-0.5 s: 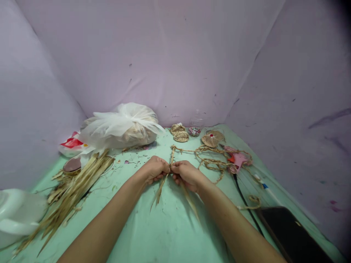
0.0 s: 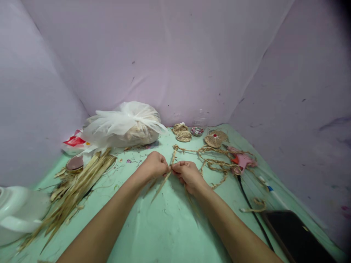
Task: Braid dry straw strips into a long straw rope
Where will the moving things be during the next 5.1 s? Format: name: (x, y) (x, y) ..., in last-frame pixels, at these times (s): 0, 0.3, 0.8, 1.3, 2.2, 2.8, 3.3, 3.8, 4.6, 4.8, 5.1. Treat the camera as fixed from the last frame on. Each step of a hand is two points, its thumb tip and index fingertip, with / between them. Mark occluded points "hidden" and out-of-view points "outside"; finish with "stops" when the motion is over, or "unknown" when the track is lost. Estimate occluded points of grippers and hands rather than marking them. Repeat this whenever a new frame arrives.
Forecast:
right hand: (173, 169)/(173, 170) (175, 171)/(174, 169) (175, 172)/(177, 176) (180, 173)/(176, 174) (181, 171)/(177, 170) (174, 173)/(177, 176) (176, 174)/(177, 174) (178, 179)/(175, 176) (183, 168)/(182, 171) (178, 170)/(176, 172) (174, 174)/(176, 176)

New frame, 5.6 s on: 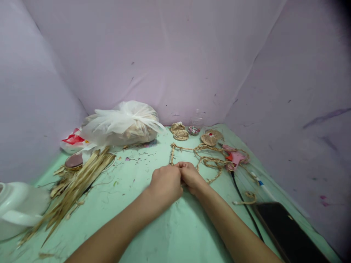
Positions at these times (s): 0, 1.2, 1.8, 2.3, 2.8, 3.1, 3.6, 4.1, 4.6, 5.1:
left hand: (176, 185)/(177, 183) (169, 174)/(168, 177) (168, 174)/(166, 175) (164, 176)/(166, 178) (175, 188)/(177, 185) (167, 171)/(168, 174) (169, 177)/(167, 173) (169, 177)/(169, 176) (168, 176)/(170, 177) (165, 174)/(166, 174)
right hand: (175, 172)/(173, 171) (174, 176)/(172, 179) (175, 169)/(176, 174) (173, 175)/(173, 177) (176, 175)/(176, 174) (173, 174)/(173, 174) (177, 176)/(173, 176) (176, 185)/(173, 187) (172, 176)/(173, 178) (171, 174)/(173, 176)

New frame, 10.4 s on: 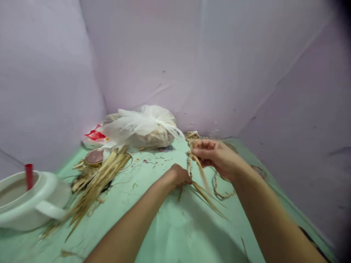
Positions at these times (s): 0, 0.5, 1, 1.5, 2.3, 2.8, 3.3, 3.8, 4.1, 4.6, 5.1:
long dry straw strip: (201, 172) (216, 220) (220, 223) (213, 205) (213, 204) (190, 228) (174, 222) (174, 224) (173, 220) (173, 219) (182, 222)
right hand: (190, 151)/(194, 153) (199, 184)/(200, 184) (198, 182)/(200, 185) (199, 185)/(196, 183) (203, 184)/(198, 184) (197, 185)/(192, 185) (205, 192)/(189, 189) (193, 187)/(190, 183) (196, 183)/(197, 184) (193, 182)/(194, 184) (192, 179)/(195, 184)

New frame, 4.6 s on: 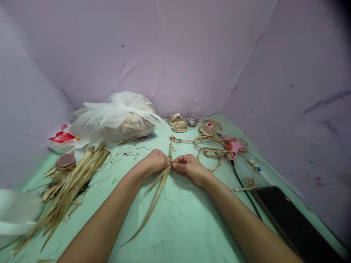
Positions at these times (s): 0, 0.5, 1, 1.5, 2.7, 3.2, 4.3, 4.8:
long dry straw strip: (152, 207) (162, 207) (162, 213) (160, 222) hidden (169, 205) (186, 216) (199, 210)
left hand: (167, 167)/(166, 167) (167, 169)/(163, 169) (170, 174)/(171, 173) (178, 173)/(179, 174) (172, 171)/(173, 170) (176, 171)/(169, 172) (182, 183)/(183, 184) (177, 170)/(177, 174)
right hand: (171, 167)/(173, 169) (172, 164)/(175, 168) (174, 168)/(175, 169) (175, 169)/(176, 172) (177, 179)/(175, 177) (184, 162)/(181, 166) (177, 170)/(179, 170) (176, 168)/(179, 173)

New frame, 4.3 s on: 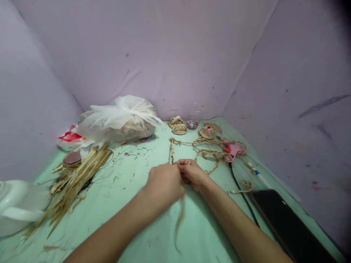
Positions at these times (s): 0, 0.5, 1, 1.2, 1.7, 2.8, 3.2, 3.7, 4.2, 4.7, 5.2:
long dry straw strip: (181, 213) (194, 208) (189, 211) (197, 215) (197, 208) (183, 207) (191, 206) (202, 204) (212, 202) (158, 214) (161, 209)
left hand: (178, 182)/(178, 183) (174, 170)/(174, 174) (171, 171)/(168, 171) (170, 172)/(167, 172) (170, 172)/(167, 173) (177, 184)/(177, 182) (167, 166)/(169, 169) (168, 176)/(168, 175) (167, 177)/(168, 175) (168, 175)/(166, 175) (164, 175)/(164, 179)
right hand: (175, 169)/(176, 170) (174, 168)/(176, 173) (177, 169)/(175, 171) (176, 174)/(175, 177) (179, 165)/(179, 169) (174, 171)/(174, 171) (172, 169)/(174, 173) (176, 173)/(174, 175) (168, 190)/(165, 189) (171, 173)/(170, 176) (171, 173)/(172, 176)

